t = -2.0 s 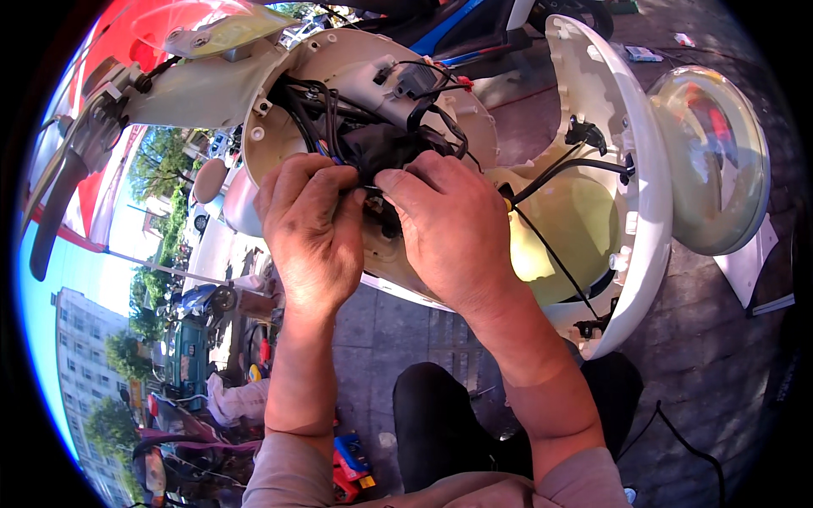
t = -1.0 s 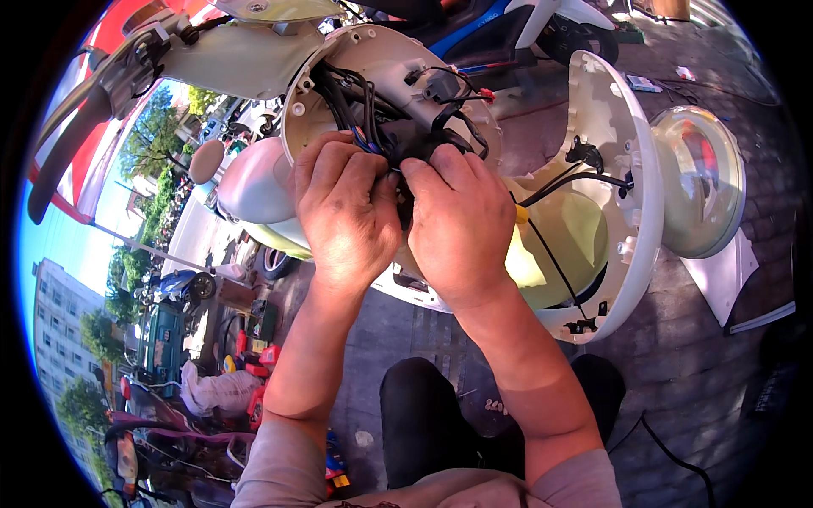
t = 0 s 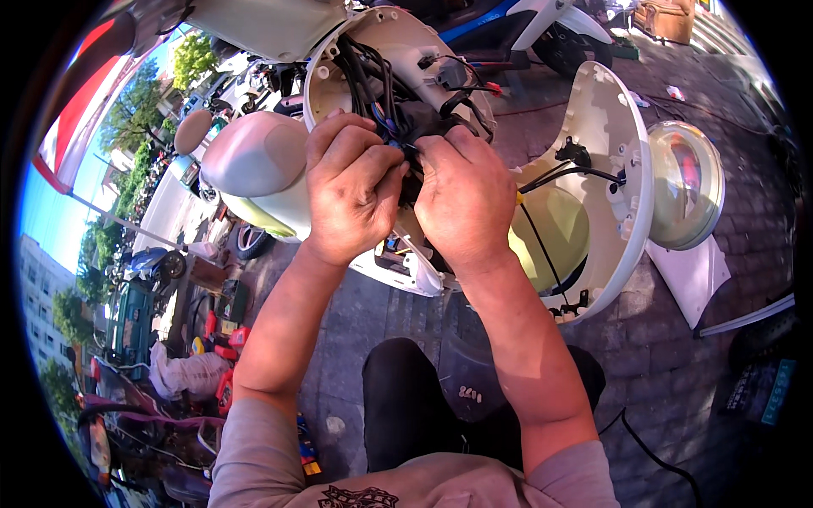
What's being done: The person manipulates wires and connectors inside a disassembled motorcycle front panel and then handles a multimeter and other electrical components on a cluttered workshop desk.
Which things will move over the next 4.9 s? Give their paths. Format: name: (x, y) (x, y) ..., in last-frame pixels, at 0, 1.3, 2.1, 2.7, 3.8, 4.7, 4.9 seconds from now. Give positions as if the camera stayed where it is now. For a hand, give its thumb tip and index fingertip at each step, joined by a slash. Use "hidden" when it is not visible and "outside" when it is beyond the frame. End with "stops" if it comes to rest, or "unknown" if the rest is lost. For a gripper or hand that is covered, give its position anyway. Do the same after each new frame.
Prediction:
multicolored wire bundle with black sleeve: (404, 130) (416, 131) (409, 116) (420, 103) (414, 122) (418, 113) (418, 116)
left hand: (398, 166)/(398, 157) (409, 173)/(405, 151) (410, 183)/(414, 149) (426, 172)/(429, 131) (412, 186)/(415, 162) (422, 186)/(429, 149) (429, 192)/(430, 154)
right hand: (430, 164)/(427, 150) (421, 157)/(428, 161) (440, 120)/(456, 114) (458, 114)/(460, 102) (451, 154)/(453, 139) (452, 119)/(462, 113) (453, 137)/(468, 122)

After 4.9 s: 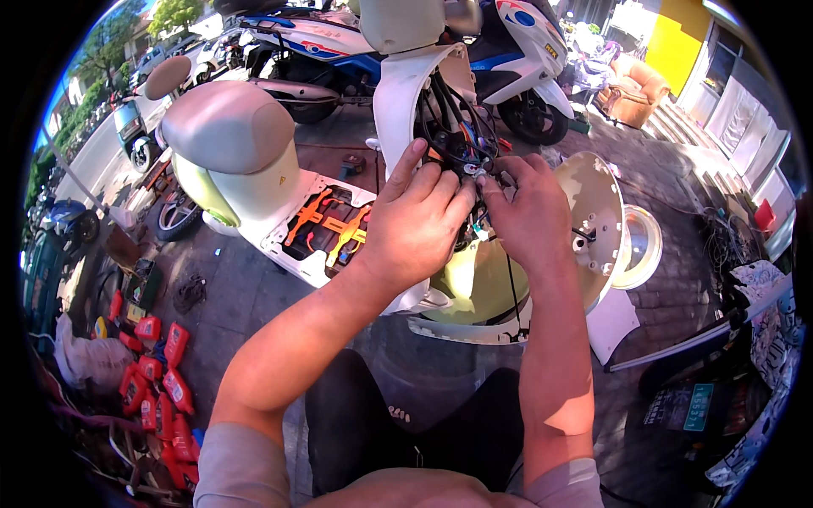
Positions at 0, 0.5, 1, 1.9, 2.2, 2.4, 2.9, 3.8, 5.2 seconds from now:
yellow-handled screwdriver: hidden hidden hidden (501, 231) (502, 235) (493, 231) (492, 239) (487, 247) hidden
multicolored wire bundle with black sleeve: (465, 150) (468, 150) (469, 148) (483, 151) (489, 142) (484, 136) (480, 141) stops
large white wire connector: hidden hidden hidden hidden (498, 162) (490, 158) (491, 168) (483, 183) (482, 185)
left hand: (450, 217)/(468, 186) (450, 219)/(466, 183) (450, 223)/(465, 185) (484, 231)/(488, 204) (492, 213)/(485, 177) (486, 181)/(477, 167) (457, 161)/(469, 162) (470, 170)/(481, 164) (476, 173)/(486, 163)
right hand: (489, 177)/(500, 169) (481, 187)/(501, 178) (481, 185)/(501, 176) (512, 158)/(497, 171) (512, 157)/(498, 162) (508, 156)/(493, 164) (509, 160)/(487, 166) (493, 189)/(494, 182) (490, 188)/(489, 207)

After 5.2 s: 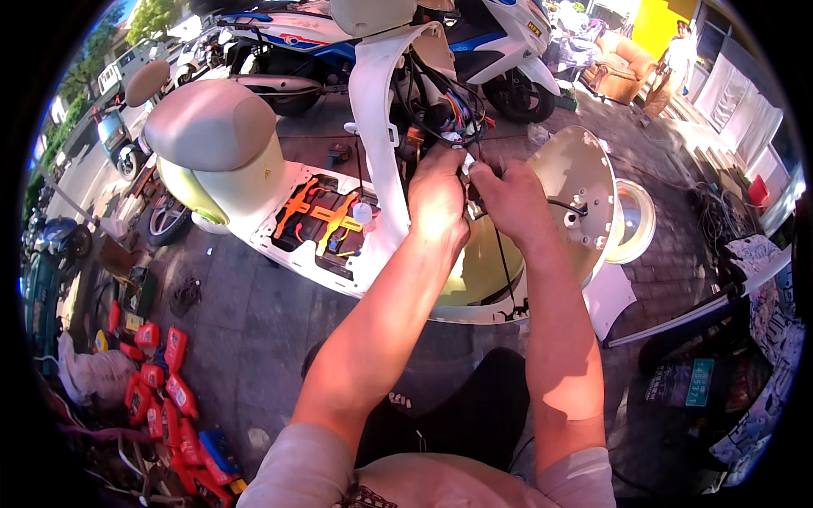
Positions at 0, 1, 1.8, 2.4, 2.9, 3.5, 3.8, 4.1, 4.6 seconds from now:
yellow-handled screwdriver: hidden (496, 238) hidden hidden hidden (494, 225) (497, 225) (493, 227) (497, 217)
large white wire connector: (467, 164) (465, 164) (470, 159) (465, 159) (494, 145) (480, 149) (484, 151) (481, 154) (486, 148)
left hand: (460, 151)/(469, 142) (459, 147)/(465, 137) (461, 140)/(469, 134) (455, 144)/(461, 135) (446, 148)/(467, 142) (445, 142)/(461, 133) (443, 143)/(460, 135) (447, 145)/(455, 138) (479, 170)/(453, 144)
right hand: (475, 166)/(476, 186) (466, 168)/(459, 168) (481, 182)/(482, 157) (470, 177)/(479, 156) (492, 157)/(506, 137) (484, 163)/(492, 145) (489, 164)/(496, 142) (482, 165)/(491, 145) (492, 150)/(502, 138)

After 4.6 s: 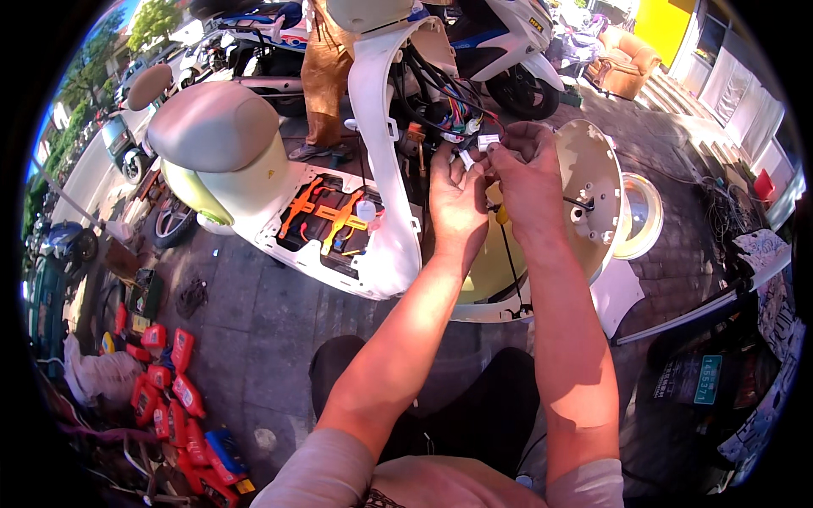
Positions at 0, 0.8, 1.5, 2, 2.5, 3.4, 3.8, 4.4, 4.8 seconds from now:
large white wire connector: (488, 142) (494, 152) (501, 162) (490, 171) (472, 167) (461, 165) (458, 169) (449, 189) (437, 192)
left hand: (482, 165)/(455, 139) (461, 168)/(455, 157) (465, 155)/(470, 142) (458, 164)/(460, 149) (454, 164)/(456, 150) (462, 177)/(463, 160) (468, 178)/(465, 154) (472, 185)/(474, 175) (451, 175)/(480, 180)
right hand: (494, 144)/(504, 131) (496, 142)/(493, 144) (478, 156)/(478, 149) (475, 164)/(478, 150) (464, 166)/(467, 153) (472, 171)/(470, 158) (472, 178)/(481, 155) (472, 212)/(483, 189) (481, 243)/(495, 221)

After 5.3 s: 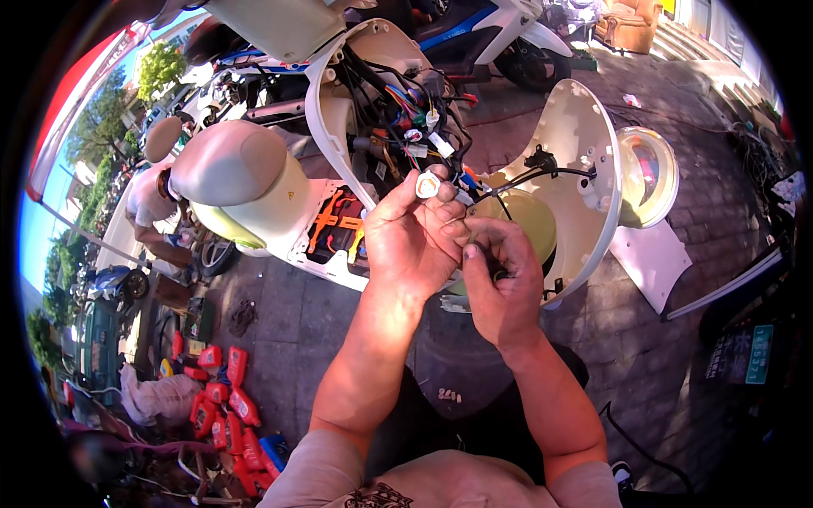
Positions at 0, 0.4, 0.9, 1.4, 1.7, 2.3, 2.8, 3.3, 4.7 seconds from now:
left hand: (407, 170)/(435, 169) (405, 174)/(433, 171) (405, 176)/(434, 173) (404, 180)/(432, 177) (404, 183)/(430, 180) (408, 215)/(440, 194) (382, 346)/(377, 343) (370, 353)/(366, 352) (377, 352)/(374, 350)
right hand: (467, 250)/(472, 227) (460, 250)/(464, 228) (459, 251)/(463, 230) (458, 253)/(463, 234) (463, 259)/(462, 237) (466, 304)/(467, 286) (469, 387)/(463, 378) (485, 402)/(482, 397) (456, 398)/(459, 389)

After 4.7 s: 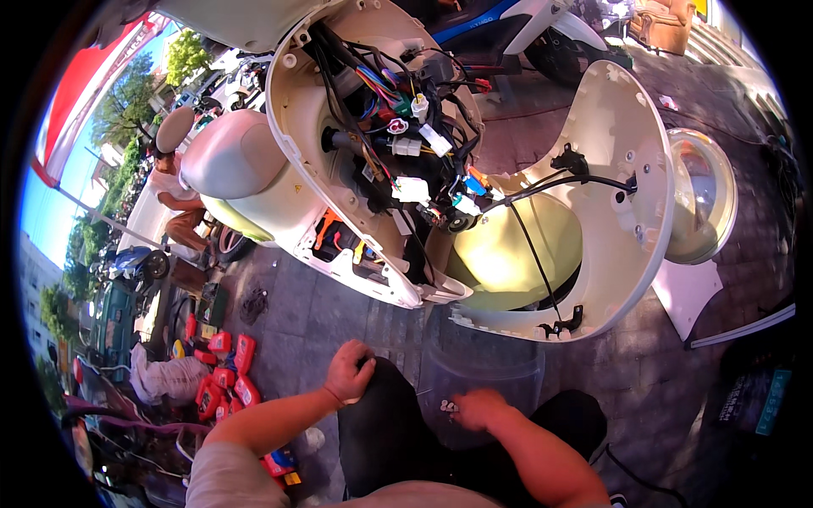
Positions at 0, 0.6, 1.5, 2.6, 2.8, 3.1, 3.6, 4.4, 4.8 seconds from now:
left hand: (372, 362)/(369, 359) (373, 364)/(369, 360) (340, 455)/(336, 447) (195, 378)/(203, 378) (201, 335)/(213, 340) (241, 260)/(259, 263) (334, 189)/(357, 178) (371, 186)/(380, 213) (377, 206)/(388, 222)
right hand: (454, 416)/(459, 405) (455, 420)/(460, 406) (428, 498)/(434, 487) (167, 492)/outside outside outside (156, 436)/(173, 451) stops

